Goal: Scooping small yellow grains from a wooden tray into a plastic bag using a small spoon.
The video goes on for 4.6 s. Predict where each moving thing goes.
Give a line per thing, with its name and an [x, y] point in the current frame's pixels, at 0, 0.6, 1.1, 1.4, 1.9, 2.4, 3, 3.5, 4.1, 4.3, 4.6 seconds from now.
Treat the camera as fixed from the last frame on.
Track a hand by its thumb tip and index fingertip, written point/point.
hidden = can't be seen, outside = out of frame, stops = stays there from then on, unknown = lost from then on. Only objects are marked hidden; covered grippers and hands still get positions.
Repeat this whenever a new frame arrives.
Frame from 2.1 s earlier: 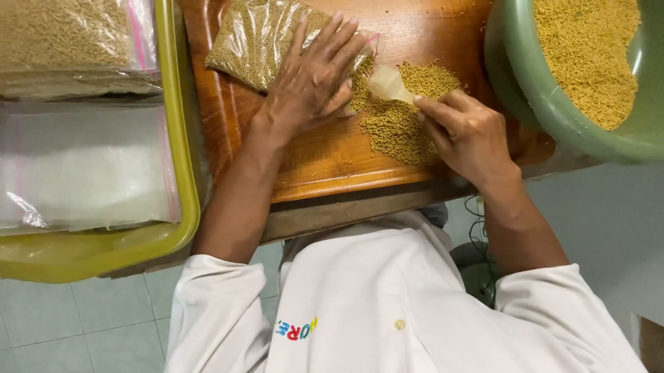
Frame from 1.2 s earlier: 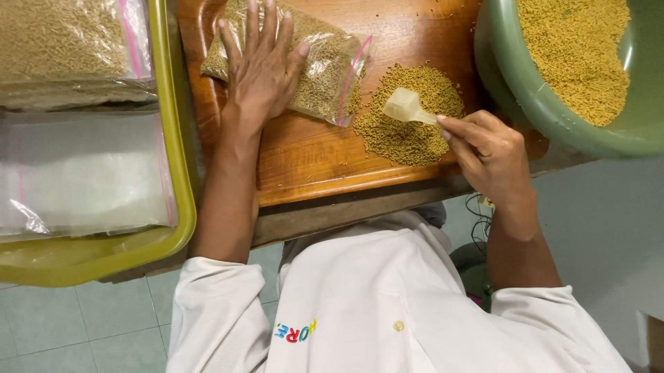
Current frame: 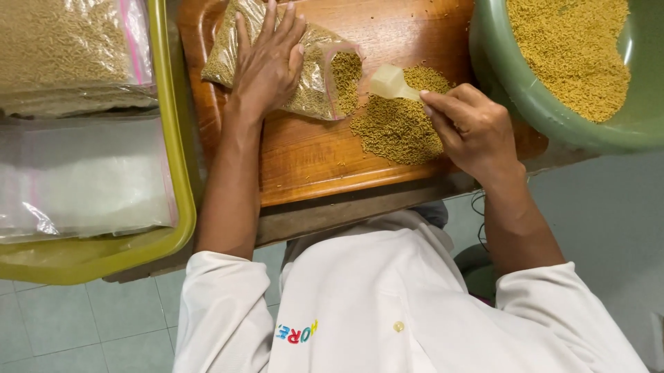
small translucent plastic scoop: [394, 85] [362, 86] [362, 67] [366, 65] [369, 76] [364, 88] [362, 101] [369, 84] [394, 51] [376, 62] [378, 82]
right hand: [426, 107]/[423, 94] [396, 101]/[388, 91] [389, 85]/[387, 77] [391, 83]/[390, 74] [398, 94]/[394, 83] [398, 105]/[391, 92] [401, 115]/[390, 102] [398, 103]/[396, 93] [409, 72]/[412, 68] [396, 94]/[396, 86] [397, 110]/[397, 105]

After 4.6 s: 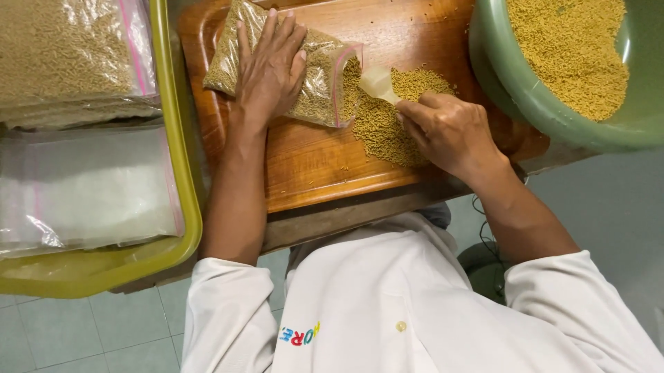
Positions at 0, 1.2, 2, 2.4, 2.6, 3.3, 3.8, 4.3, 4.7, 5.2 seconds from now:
small translucent plastic scoop: [381, 87] [383, 80] [398, 115] [421, 101] [401, 69] [408, 128] [377, 106] [375, 125] [410, 129] [391, 130]
left hand: [304, 53]/[304, 27] [341, 74]/[333, 23] [343, 80]/[344, 41] [336, 80]/[344, 41] [334, 81]/[343, 43] [333, 84]/[341, 43] [332, 84]/[337, 41] stops
right hand: [401, 113]/[401, 108] [406, 107]/[405, 98] [432, 139]/[425, 125] [454, 131]/[450, 116] [425, 93]/[423, 82] [437, 154]/[434, 143] [404, 126]/[400, 120] [405, 147]/[401, 139] [443, 157]/[438, 142] [426, 149]/[421, 139]

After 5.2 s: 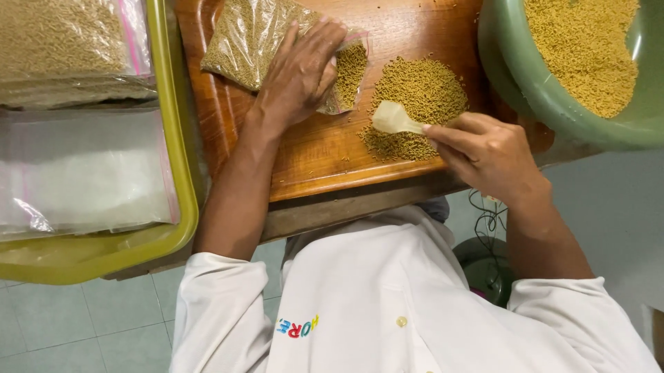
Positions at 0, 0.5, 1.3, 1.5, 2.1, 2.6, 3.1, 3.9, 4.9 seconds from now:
small translucent plastic scoop: [396, 120] [417, 98] [423, 101] [426, 96] [412, 46] [403, 33] [421, 64] [408, 80] [418, 77]
left hand: [332, 67]/[342, 28] [304, 38]/[303, 3] [299, 30]/outside [313, 39]/outside [335, 23]/outside [339, 26]/outside [330, 30]/[333, 23] [326, 30]/[330, 21] [350, 46]/[346, 10]
right hand: [432, 141]/[426, 131] [450, 127]/[447, 109] [458, 128]/[456, 115] [461, 122]/[460, 109] [444, 78]/[440, 62] [433, 64]/[432, 48] [450, 96]/[447, 83] [431, 106]/[429, 96] [447, 101]/[445, 91]

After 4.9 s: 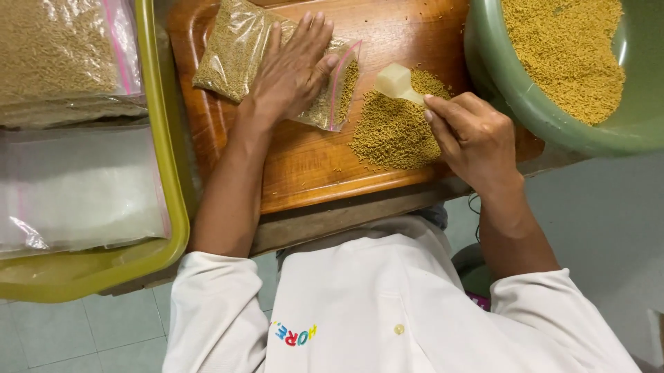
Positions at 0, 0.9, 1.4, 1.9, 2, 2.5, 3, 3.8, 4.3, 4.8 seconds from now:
small translucent plastic scoop: [399, 85] [363, 68] [368, 75] [372, 79] [369, 76] [374, 73] [380, 93] [371, 99] [409, 112] [391, 65]
left hand: [334, 57]/[330, 23] [326, 61]/[331, 42] [326, 59]/[330, 39] [326, 58]/[330, 39] [327, 57]/[330, 39] [323, 57]/[330, 42] [326, 57]/[330, 41] [320, 58]/[329, 42] [321, 59]/[328, 42] [327, 58]/[327, 41]
right hand: [428, 108]/[426, 98] [389, 93]/[389, 82] [396, 95]/[395, 88] [397, 96]/[397, 90] [396, 96]/[396, 87] [393, 100]/[395, 93] [406, 119]/[405, 114] [404, 124]/[401, 112] [445, 140]/[440, 126] [416, 96]/[418, 79]

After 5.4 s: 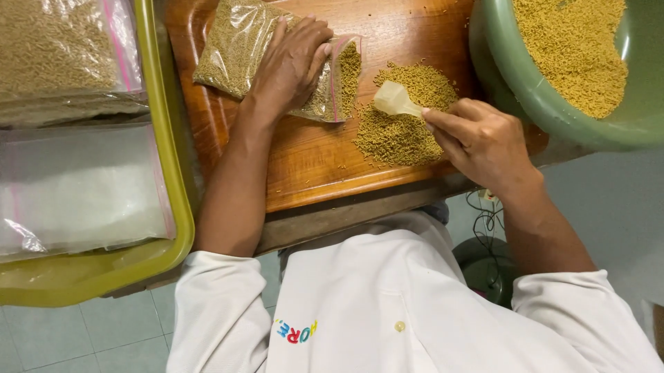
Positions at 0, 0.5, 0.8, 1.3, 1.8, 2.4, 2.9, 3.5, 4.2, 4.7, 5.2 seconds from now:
small translucent plastic scoop: [397, 102] [381, 88] [377, 112] [426, 113] [396, 84] [412, 91] [415, 90] [400, 82] [369, 90] [361, 96] [376, 94]
left hand: [330, 49]/[333, 41] [326, 50]/[332, 38] [326, 49]/[333, 41] [327, 49]/[333, 37] [327, 49]/[334, 38] [310, 67]/[294, 29] [328, 82]/[302, 34] [326, 56]/[327, 29] [319, 59]/[325, 26] stops
right hand: [426, 124]/[424, 113] [407, 113]/[408, 102] [413, 132]/[407, 122] [463, 140]/[459, 126] [430, 110]/[425, 98] [447, 117]/[444, 103] [450, 116]/[447, 103] [433, 106]/[430, 94] [410, 100]/[399, 88] [400, 106]/[391, 96] [414, 106]/[409, 96]

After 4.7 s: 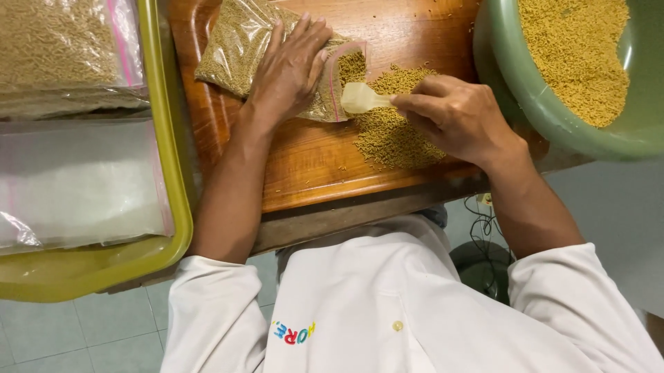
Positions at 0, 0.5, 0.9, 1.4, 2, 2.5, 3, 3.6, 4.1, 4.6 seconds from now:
small translucent plastic scoop: [364, 98] [379, 97] [384, 88] [375, 85] [379, 66] [373, 81] [376, 79] [369, 95] [382, 91] [375, 92]
right hand: [403, 109]/[395, 99] [417, 109]/[412, 99] [418, 104]/[415, 97] [407, 105]/[403, 96] [405, 88]/[404, 83] [402, 104]/[400, 96] [406, 99]/[404, 90] [411, 111]/[401, 97] [421, 103]/[417, 91] [409, 108]/[406, 97]

